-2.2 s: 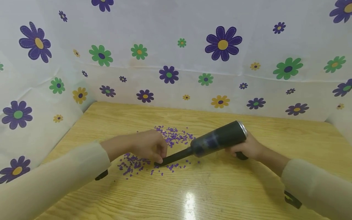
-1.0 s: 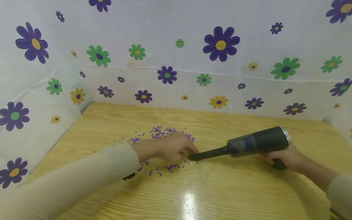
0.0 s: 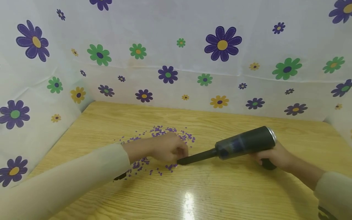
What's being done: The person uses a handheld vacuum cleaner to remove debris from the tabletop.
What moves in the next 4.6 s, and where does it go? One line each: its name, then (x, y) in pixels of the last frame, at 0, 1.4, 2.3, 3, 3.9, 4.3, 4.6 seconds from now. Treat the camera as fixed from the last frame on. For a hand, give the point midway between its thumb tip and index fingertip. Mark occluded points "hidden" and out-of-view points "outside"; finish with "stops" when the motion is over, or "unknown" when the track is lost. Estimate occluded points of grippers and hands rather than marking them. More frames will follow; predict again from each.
black handheld vacuum cleaner: (241, 144) (217, 151) (199, 147) (199, 141) (188, 146) (182, 142) (183, 135)
left hand: (178, 155) (157, 165) (143, 159) (145, 149) (134, 156) (131, 149) (134, 137)
right hand: (243, 152) (221, 155) (204, 149) (203, 145) (192, 146) (187, 143) (187, 140)

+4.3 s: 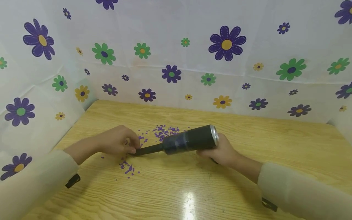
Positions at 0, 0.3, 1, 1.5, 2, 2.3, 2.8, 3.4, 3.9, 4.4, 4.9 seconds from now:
black handheld vacuum cleaner: (185, 141) (186, 135) (188, 140) (185, 135) (178, 136) (180, 141) (182, 134) (190, 130) (207, 129) (230, 128) (241, 124)
left hand: (135, 148) (137, 136) (137, 142) (136, 134) (127, 135) (126, 143) (131, 133) (145, 127) (164, 125) (181, 125) (191, 123)
right hand: (190, 143) (190, 140) (192, 142) (189, 140) (183, 140) (185, 143) (186, 140) (192, 137) (208, 135) (229, 135) (239, 131)

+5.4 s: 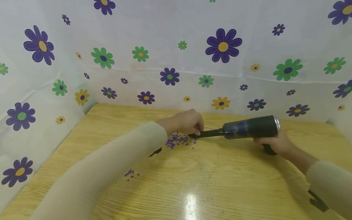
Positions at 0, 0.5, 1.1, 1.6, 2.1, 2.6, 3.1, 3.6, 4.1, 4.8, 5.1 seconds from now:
black handheld vacuum cleaner: (246, 128) (255, 133) (242, 130) (236, 124) (233, 130) (225, 135) (227, 130) (228, 123) (227, 119) (231, 133) (232, 146)
left hand: (194, 132) (198, 138) (190, 132) (187, 129) (181, 137) (175, 141) (176, 134) (179, 125) (181, 122) (179, 142) (177, 159)
right hand: (244, 135) (251, 140) (240, 136) (236, 131) (233, 137) (227, 139) (226, 137) (227, 130) (228, 128) (232, 140) unknown

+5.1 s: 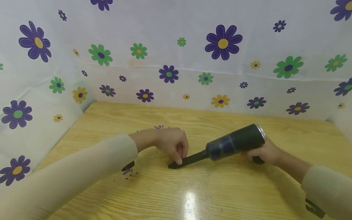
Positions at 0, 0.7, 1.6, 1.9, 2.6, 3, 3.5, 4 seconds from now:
black handheld vacuum cleaner: (231, 144) (241, 122) (217, 125) (213, 131) (210, 136) (205, 136) (214, 124) (214, 121)
left hand: (176, 158) (189, 125) (169, 133) (164, 139) (158, 145) (155, 142) (166, 127) (169, 125)

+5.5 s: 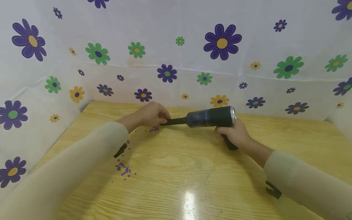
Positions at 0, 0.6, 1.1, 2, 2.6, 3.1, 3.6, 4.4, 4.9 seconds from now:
black handheld vacuum cleaner: (207, 118) (199, 118) (183, 120) (160, 124) (151, 125) (140, 129) (152, 131) (165, 124) (178, 121)
left hand: (163, 120) (156, 123) (142, 126) (118, 134) (111, 137) (100, 145) (109, 151) (123, 138) (134, 133)
right hand: (209, 127) (201, 128) (188, 129) (166, 132) (160, 134) (153, 136) (162, 136) (172, 131) (183, 128)

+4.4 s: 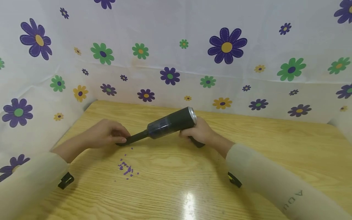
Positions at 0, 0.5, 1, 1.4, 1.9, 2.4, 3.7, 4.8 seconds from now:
black handheld vacuum cleaner: (168, 124) (181, 122) (179, 126) (173, 129) (173, 134) (182, 136) (167, 143) (220, 125)
left hand: (126, 137) (137, 133) (135, 141) (129, 146) (128, 156) (137, 160) (122, 169) (173, 125)
right hand: (176, 131) (186, 129) (185, 132) (180, 134) (180, 136) (189, 138) (177, 143) (221, 139)

